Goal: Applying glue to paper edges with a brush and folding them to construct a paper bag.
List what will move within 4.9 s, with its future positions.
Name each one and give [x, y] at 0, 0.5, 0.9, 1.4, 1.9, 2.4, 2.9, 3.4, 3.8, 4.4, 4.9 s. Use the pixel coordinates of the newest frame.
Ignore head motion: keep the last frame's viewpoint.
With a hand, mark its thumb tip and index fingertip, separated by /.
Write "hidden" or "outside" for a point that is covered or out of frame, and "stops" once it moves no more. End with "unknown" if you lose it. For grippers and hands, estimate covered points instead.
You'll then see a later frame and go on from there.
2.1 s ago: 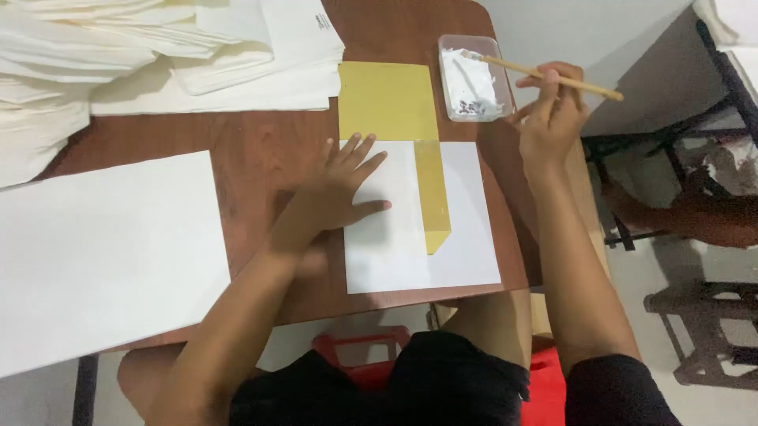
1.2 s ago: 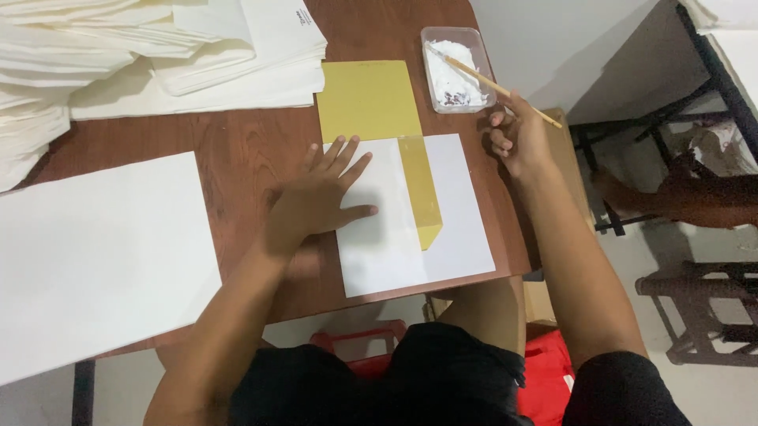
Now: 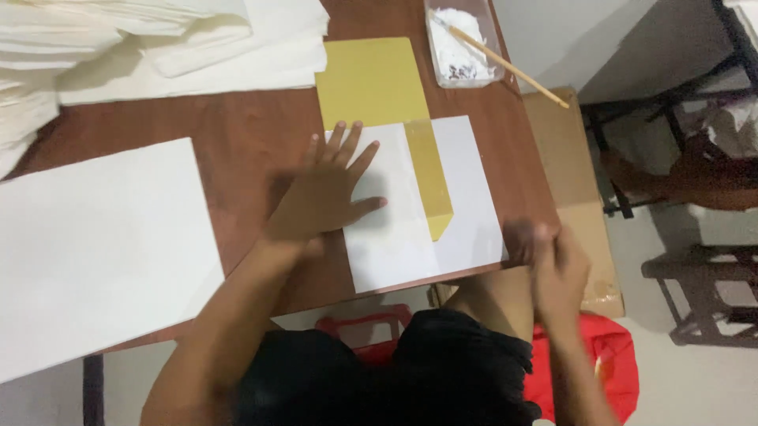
white paper sheet (bag): [411, 205] [423, 204] [431, 210] [422, 213] [410, 208] stops
left hand: [383, 201]/[375, 145] [398, 210]/[392, 149] [406, 218]/[398, 157] [408, 216]/[400, 157] [408, 206]/[397, 147] [407, 207]/[396, 148] [407, 203]/[395, 146] [408, 202]/[396, 146] [408, 204]/[395, 146] [410, 203]/[411, 151] [405, 196]/[406, 154]
right hand: [541, 230]/[535, 250] [500, 249]/[508, 287] [500, 258]/[499, 298] [470, 267]/[507, 256] [471, 257]/[472, 231] [439, 268]/[438, 242] [432, 269]/[433, 254] [431, 270]/[430, 257] [425, 276]/[426, 258] [427, 336]/[432, 276] [418, 306]/[426, 242]

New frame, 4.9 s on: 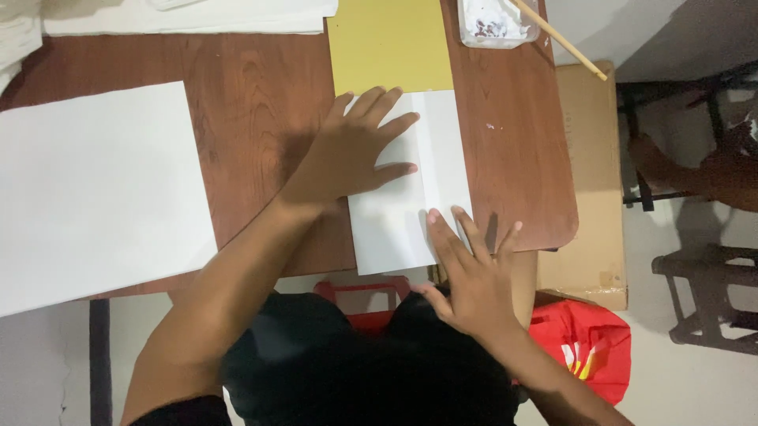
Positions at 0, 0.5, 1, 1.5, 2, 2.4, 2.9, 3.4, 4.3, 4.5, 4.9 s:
white paper sheet (bag): [407, 182] [406, 183] [400, 181] [401, 181] [405, 180] [407, 180] [415, 182] [418, 179] [409, 178] [409, 186] [407, 208]
yellow cardboard template: [392, 69] [392, 69] [392, 69] [392, 69] [392, 69] [392, 69] [392, 69] [392, 69] [398, 66] [399, 75] [393, 97]
left hand: [410, 167]/[417, 120] [381, 127]/[408, 115] [357, 111]/[399, 99] [353, 113]/[402, 108] [417, 145]/[402, 106] [410, 144]/[405, 105] [401, 158]/[413, 132] [397, 273]/[411, 231] [382, 234]/[412, 191] [393, 235]/[416, 188] [423, 246]/[411, 194]
right hand: [412, 285]/[427, 219] [394, 212]/[419, 158] [397, 140]/[410, 97] [404, 291]/[421, 225] [423, 303]/[437, 241] [417, 321]/[429, 259] [460, 266]/[486, 227] [465, 258]/[474, 225] [458, 246]/[457, 202] [448, 242]/[455, 194] [448, 251]/[445, 194]

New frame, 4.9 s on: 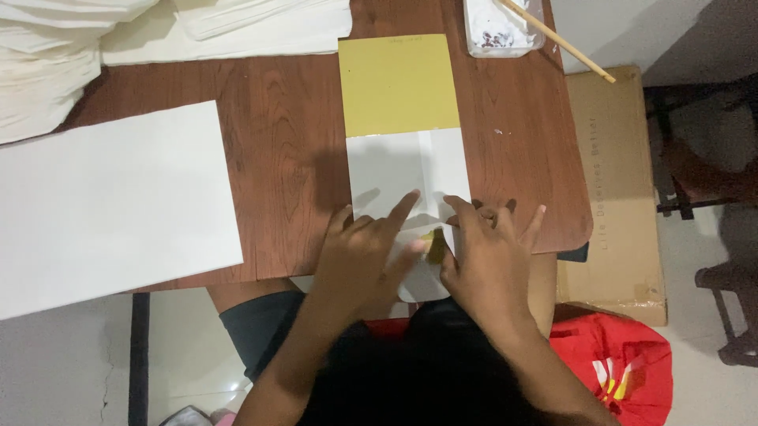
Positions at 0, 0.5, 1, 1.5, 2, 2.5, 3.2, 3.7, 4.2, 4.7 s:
white paper sheet (bag): [411, 211] [410, 215] [412, 212] [414, 212] [411, 212] [411, 205] [408, 172] stops
yellow cardboard template: [400, 109] [402, 117] [401, 119] [398, 121] [402, 121] [404, 115] [400, 88] stops
left hand: [424, 245]/[414, 197] [415, 231]/[413, 226] [420, 223]/[410, 223] [411, 186]/[397, 212] [409, 183]/[393, 209] [407, 244]/[414, 205] [422, 262]/[402, 162] [425, 271]/[401, 156] [415, 241]/[407, 151] [399, 192]/[409, 150]
right hand: [453, 253]/[449, 197] [444, 247]/[436, 201] [442, 233]/[444, 228] [435, 215]/[437, 216] [427, 205]/[435, 211] [430, 199]/[438, 199] [422, 240]/[410, 187] [414, 259]/[412, 168] [416, 262]/[411, 163] [412, 288]/[400, 225]

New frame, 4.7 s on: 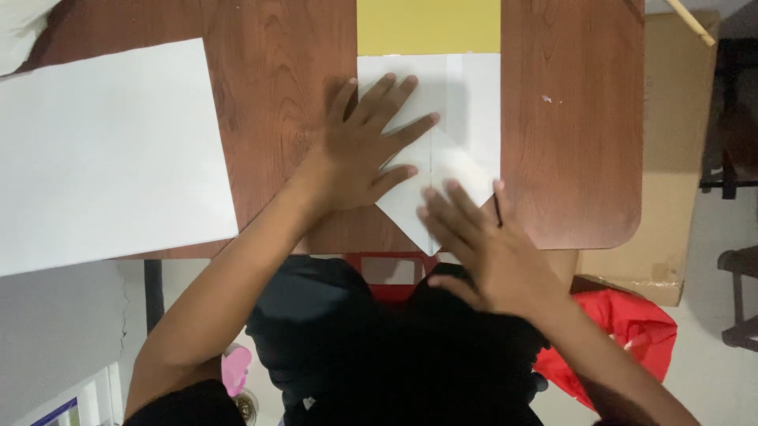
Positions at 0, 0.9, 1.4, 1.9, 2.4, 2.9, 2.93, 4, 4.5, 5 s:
wooden glue brush: [680, 8] [680, 8] [680, 8] [680, 8] outside outside outside [544, 37] [563, 45] [574, 13]
left hand: [419, 168]/[436, 117] [404, 141]/[429, 113] [400, 142]/[427, 121] [413, 170]/[429, 124] [410, 147]/[438, 121] [412, 136]/[446, 113] [413, 138]/[443, 113] [398, 156]/[401, 116] [400, 154]/[398, 119] [401, 167]/[399, 117]
right hand: [425, 280]/[417, 211] [425, 315]/[419, 253] [424, 312]/[419, 253] [618, 140]/[634, 123] outside outside outside outside/[618, 13] outside/[634, 53] outside/[626, 1]

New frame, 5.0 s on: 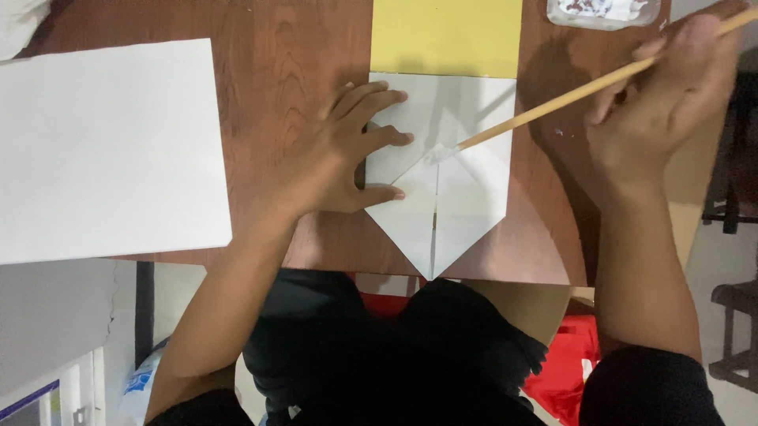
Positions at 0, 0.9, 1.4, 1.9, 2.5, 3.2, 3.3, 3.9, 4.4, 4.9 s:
wooden glue brush: [596, 85] [600, 88] [610, 100] [605, 89] [603, 90] [608, 95] [612, 92] outside [719, 4] [676, 62]
white paper sheet (bag): [439, 168] [440, 170] [440, 172] [442, 170] [441, 171] [440, 172] [440, 171] [447, 176] [442, 192] [440, 195]
left hand: [402, 192]/[404, 143] [403, 208]/[406, 144] [404, 207]/[416, 142] [426, 197]/[447, 149] [427, 211]/[445, 150] [425, 209]/[442, 150] [425, 209]/[443, 148] [427, 197]/[434, 149] [417, 201]/[414, 178] [411, 199]/[412, 182]
right hand: [700, 35]/[648, 55] [683, 45]/[634, 59] [752, 30]/[701, 55] [743, 28]/[684, 51] [742, 32]/[676, 64] [724, 36]/[658, 52] [738, 36]/[673, 59] outside outside/[732, 26] [689, 122]/[709, 108]

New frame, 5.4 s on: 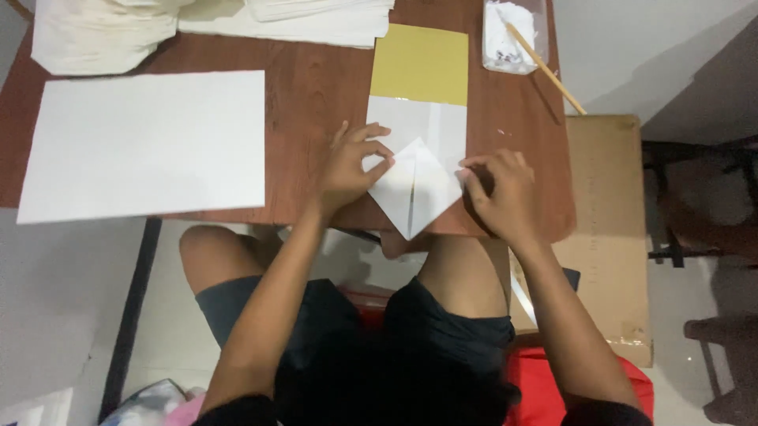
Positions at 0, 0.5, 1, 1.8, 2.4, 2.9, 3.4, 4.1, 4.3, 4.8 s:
left hand: [390, 165]/[391, 162] [384, 159]/[386, 154] [382, 158]/[382, 157] [380, 186]/[383, 165] [380, 199]/[392, 186] [381, 190]/[391, 181] [371, 203]/[395, 182] [376, 198]/[396, 184] [372, 202]/[394, 188] [368, 205]/[390, 186]
right hand: [466, 175]/[465, 167] [426, 162]/[427, 152] [418, 163]/[425, 155] [420, 171]/[410, 167] [404, 220]/[405, 186] [383, 247]/[392, 188] [391, 248]/[405, 192] [389, 247]/[412, 190] [429, 207]/[440, 173] [392, 231]/[396, 192]

